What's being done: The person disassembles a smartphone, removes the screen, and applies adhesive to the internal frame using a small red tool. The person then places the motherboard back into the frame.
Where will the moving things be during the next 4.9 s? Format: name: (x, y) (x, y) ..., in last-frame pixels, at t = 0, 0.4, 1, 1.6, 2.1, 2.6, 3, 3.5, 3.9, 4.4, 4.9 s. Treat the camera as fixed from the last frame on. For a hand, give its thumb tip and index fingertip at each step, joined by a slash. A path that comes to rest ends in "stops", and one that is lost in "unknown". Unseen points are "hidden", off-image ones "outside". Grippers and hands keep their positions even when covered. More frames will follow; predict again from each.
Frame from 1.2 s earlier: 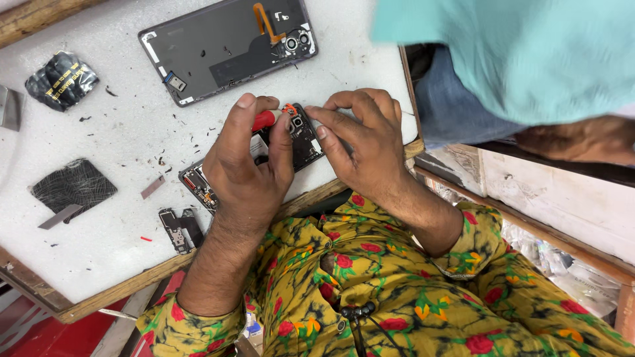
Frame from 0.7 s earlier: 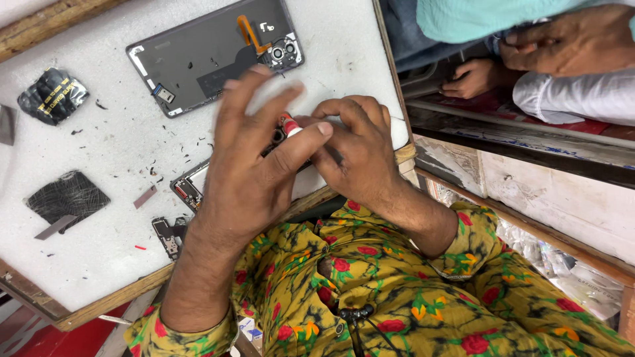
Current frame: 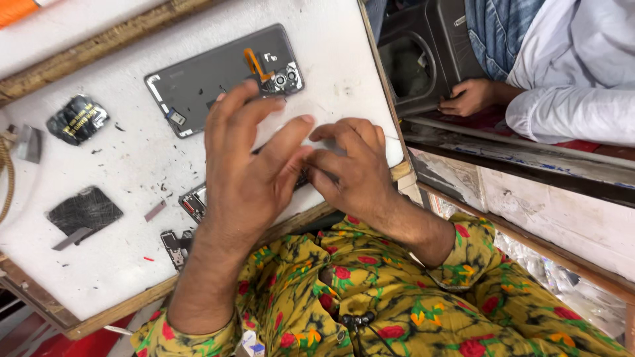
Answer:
red-handled precision screwdriver: hidden hidden hidden (233, 132) (198, 116) (197, 116) (182, 120) (178, 121) (212, 138) (216, 137) (218, 137)
left hand: (297, 153)/(308, 126) (290, 148)/(310, 125) (299, 161)/(316, 136) (242, 131)/(229, 110) (220, 116)/(155, 92) (216, 112)/(149, 94) (207, 116)/(128, 96) (201, 120)/(117, 94) (241, 136)/(165, 119) (247, 130)/(167, 115) (249, 128)/(178, 120)
right hand: (314, 172)/(303, 158) (313, 173)/(307, 159) (312, 177)/(304, 157) (313, 175)/(299, 158) (313, 167)/(305, 155) (312, 167)/(306, 151) (279, 135)/(267, 123) (258, 119)/(257, 110) (276, 128)/(282, 118) (272, 130)/(278, 119) (272, 124)/(274, 116)

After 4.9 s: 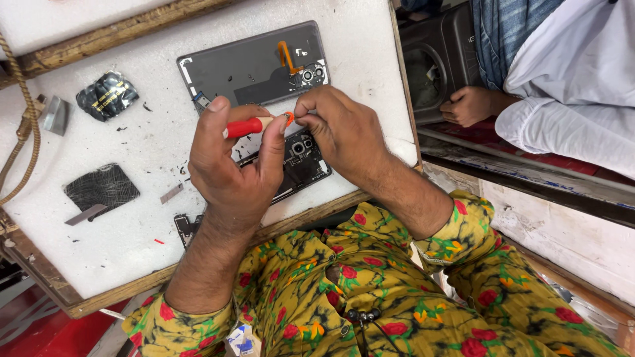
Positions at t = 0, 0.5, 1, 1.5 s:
left hand: (280, 119)/(222, 104) (284, 121)/(231, 108) (289, 120)/(242, 109) (289, 121)/(247, 113)

